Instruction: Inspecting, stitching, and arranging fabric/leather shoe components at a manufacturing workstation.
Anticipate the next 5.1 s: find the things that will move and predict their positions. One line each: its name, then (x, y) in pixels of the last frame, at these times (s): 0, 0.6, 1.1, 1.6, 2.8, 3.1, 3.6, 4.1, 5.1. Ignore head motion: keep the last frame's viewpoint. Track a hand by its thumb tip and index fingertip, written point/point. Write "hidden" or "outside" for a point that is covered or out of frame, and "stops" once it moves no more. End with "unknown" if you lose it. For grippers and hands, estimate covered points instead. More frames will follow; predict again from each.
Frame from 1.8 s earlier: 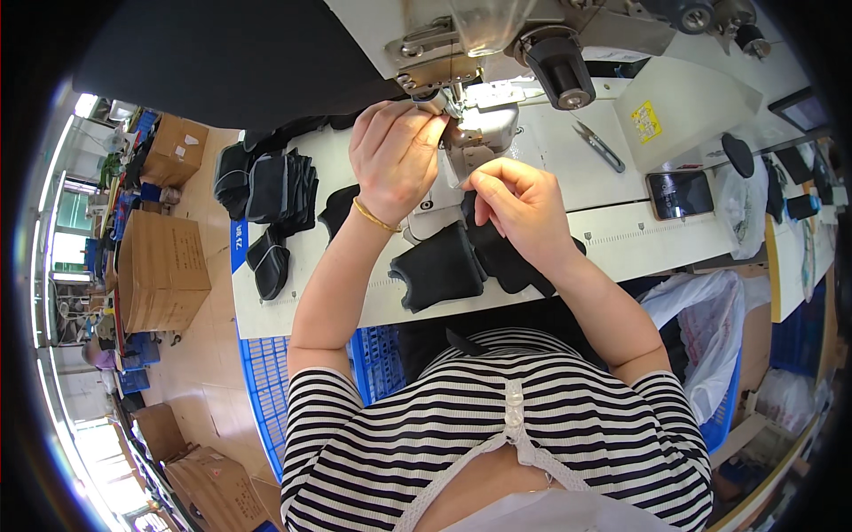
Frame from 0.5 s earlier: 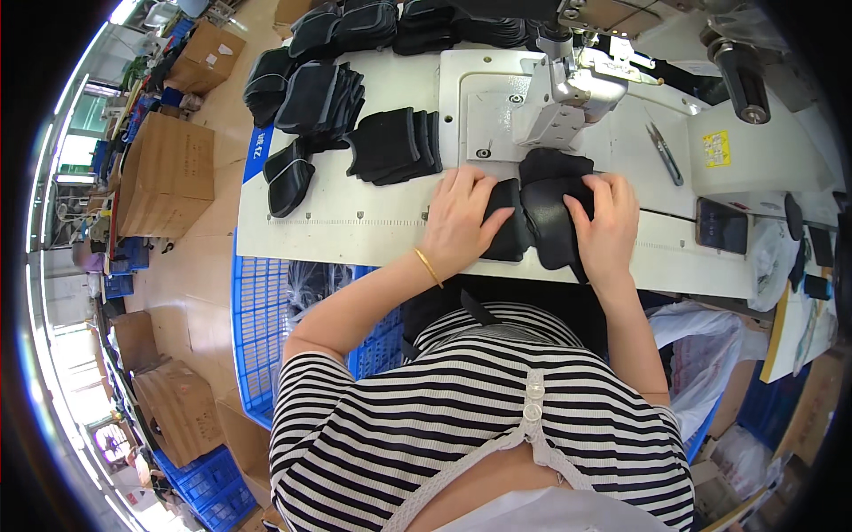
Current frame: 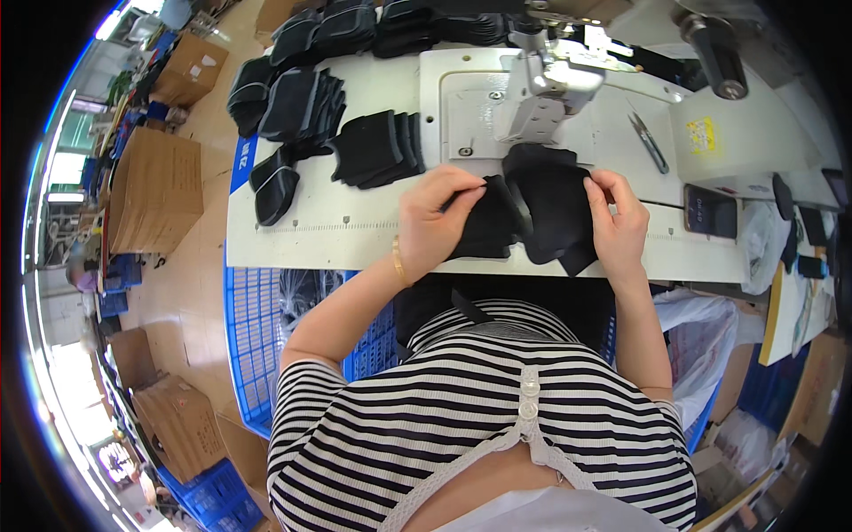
black gray-edged fabric piece: (479, 219) (575, 216) (578, 218) (581, 211) (585, 201) (582, 201) (568, 181) (555, 159) (539, 113)
black leather piece: (551, 210) (573, 210) (572, 199) (572, 171) (561, 165) (562, 165) hidden hidden (499, 186)
left hand: (476, 193)/(480, 185) (532, 181)/(531, 172) (548, 173)/(550, 156) (544, 167)/(544, 156) (530, 165)/(532, 152) (535, 172)/(538, 156) (510, 130)/(511, 119) (512, 114)/(509, 107) (520, 65)/(523, 58)
right hand: (591, 182)/(596, 176) (570, 192)/(569, 181) (574, 186)/(570, 178) (568, 187)/(566, 175) (565, 183)/(573, 164) (567, 181)/(573, 174) (565, 200)/(568, 190) (563, 190)/(554, 188) (561, 142)/(541, 143)

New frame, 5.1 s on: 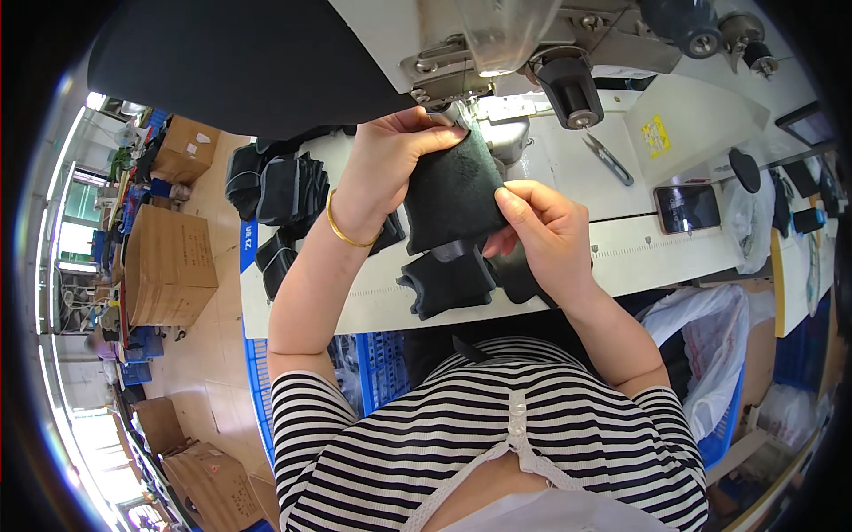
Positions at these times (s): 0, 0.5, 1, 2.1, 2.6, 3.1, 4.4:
black gray-edged fabric piece: (451, 192) (452, 193) (444, 184) (441, 172) (442, 156) (467, 161) (464, 146)
black leather piece: (453, 249) (450, 249) (444, 241) (437, 220) (437, 198) hidden hidden
left hand: (455, 132)/(457, 125) (458, 131)/(458, 125) (445, 126)/(445, 112) (439, 114)/(450, 96) (435, 107)/(435, 88) (465, 175)/(467, 147) (465, 194)/(477, 168)
right hand: (502, 195)/(488, 199) (502, 195)/(488, 202) (493, 192)/(480, 199) (492, 188)/(477, 196) (488, 165)/(471, 175) (491, 178)/(490, 163) (495, 175)/(493, 194)

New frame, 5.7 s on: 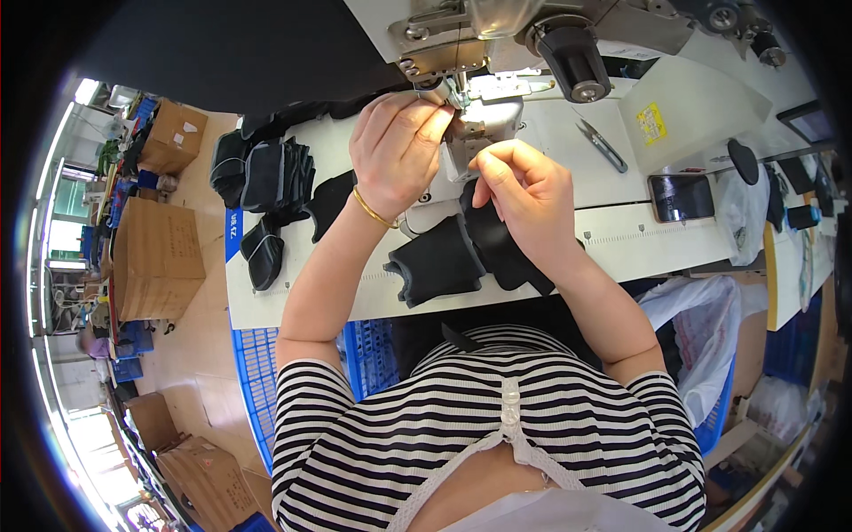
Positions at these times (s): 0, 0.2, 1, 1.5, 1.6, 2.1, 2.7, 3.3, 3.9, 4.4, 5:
black gray-edged fabric piece: (445, 117) (447, 119) (441, 119) (358, 142) (342, 193) (336, 211) stops
black gray-edged fabric piece: (434, 262) (434, 262) (434, 262) (434, 262) (434, 262) (446, 266) (455, 266) (472, 265) (479, 260) (472, 251) (460, 230)
black leather piece: (501, 247) (501, 247) (501, 247) (499, 234) (500, 234) (495, 233) (495, 240) (504, 255) (499, 220) (494, 211) (492, 209)
left hand: (437, 121)/(447, 108) (437, 121)/(447, 108) (434, 122)/(439, 106) (350, 165)/(358, 135) (338, 202)/(343, 172) (462, 236)/(451, 215) (450, 230)/(449, 226) (471, 242)/(467, 232) (478, 225)/(468, 212) (476, 215)/(475, 202) (440, 186)/(438, 171)
right hand: (485, 163)/(476, 175) (480, 167)/(472, 180) (475, 189)/(471, 200) (523, 224)/(540, 201) (524, 230)/(542, 205) (534, 224)/(539, 210) (527, 219)/(529, 200) (500, 236)/(496, 220) (504, 230)/(500, 219) (504, 228)/(500, 213) (509, 234)/(505, 222)

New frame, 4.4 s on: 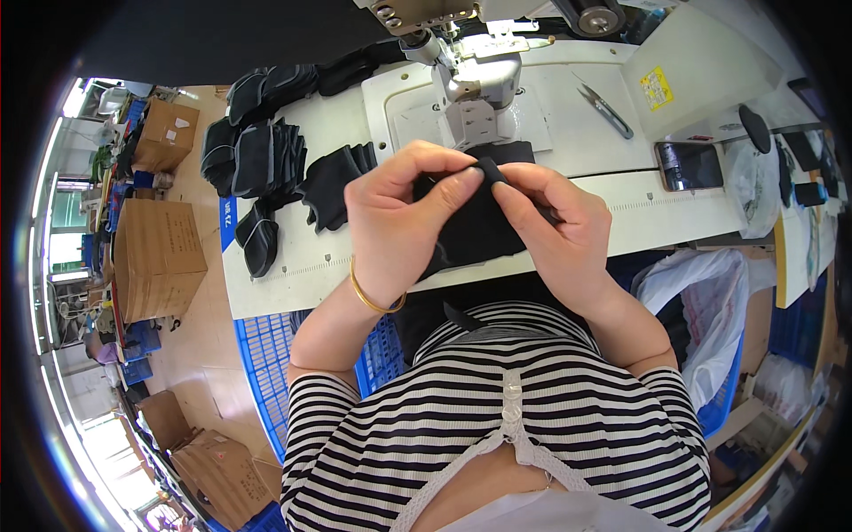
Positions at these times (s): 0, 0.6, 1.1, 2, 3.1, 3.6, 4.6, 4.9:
black gray-edged fabric piece: (473, 219) (457, 198) (437, 156) (428, 141) (424, 124) (419, 107) (439, 87) (433, 84)
black leather piece: (494, 170) (489, 171) (442, 225) (433, 196) (421, 176) (419, 154) hidden hidden
left hand: (475, 181)/(473, 167) (435, 151)/(432, 136) (438, 90)/(437, 85) (429, 72)/(424, 66) (416, 65)/(424, 50) (399, 45)/(404, 23) (449, 124)/(464, 103) (451, 140)/(465, 109)
right hand: (506, 194)/(501, 178) (512, 200)/(507, 188) (497, 153)/(484, 152) (490, 136)/(476, 137) (486, 135)/(472, 139) (482, 111)/(464, 115) (487, 118)/(471, 119) (487, 116)/(473, 124)

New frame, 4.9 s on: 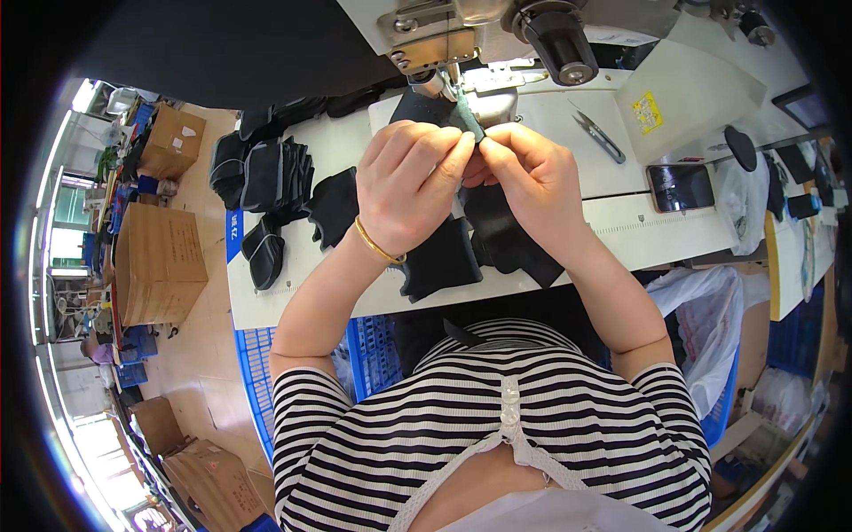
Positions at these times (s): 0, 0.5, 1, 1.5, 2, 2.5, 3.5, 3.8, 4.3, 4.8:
black gray-edged fabric piece: (437, 114) (428, 115) (441, 111) (440, 102) (443, 106) (442, 113) (416, 124) (361, 140) (328, 204) (328, 204)
black gray-edged fabric piece: (439, 261) (439, 261) (439, 261) (439, 261) (439, 261) (439, 261) (439, 261) (439, 261) (446, 259) (417, 271)
left hand: (451, 168)/(465, 141) (450, 168)/(469, 144) (441, 170)/(456, 137) (433, 141)/(456, 124) (429, 132)/(441, 105) (433, 118)/(441, 100) (426, 109)/(420, 91) (349, 155)/(358, 120) (455, 238)/(446, 222) (448, 242)/(450, 221)
right hand: (486, 147)/(473, 153) (486, 143)/(476, 159) (476, 144)/(471, 166) (475, 136)/(465, 154) (478, 149)/(467, 162) (473, 161)/(460, 175) (522, 217)/(541, 186) (519, 226)/(538, 190) (525, 203)/(534, 200) (533, 196)/(533, 184)

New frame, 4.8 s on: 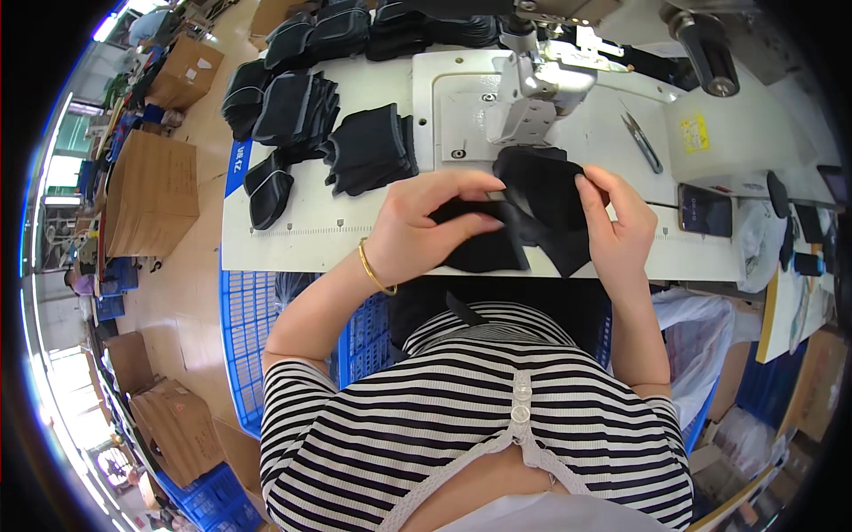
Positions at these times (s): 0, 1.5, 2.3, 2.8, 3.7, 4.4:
black gray-edged fabric piece: (477, 231) (539, 210) (505, 145) (505, 120) stops
black leather piece: (543, 194) (563, 163) (526, 176) (503, 184) (498, 179) (496, 175)
left hand: (485, 209)/(494, 187) (530, 168)/(524, 154) (506, 87)/(507, 78) (509, 66)/(511, 59) (501, 65)/(503, 49) (499, 66)/(501, 53)
right hand: (580, 182)/(582, 170) (554, 182)/(551, 171) (550, 161)/(539, 161) (556, 137)/(541, 143) (553, 139)/(538, 143) (550, 155)/(531, 155)

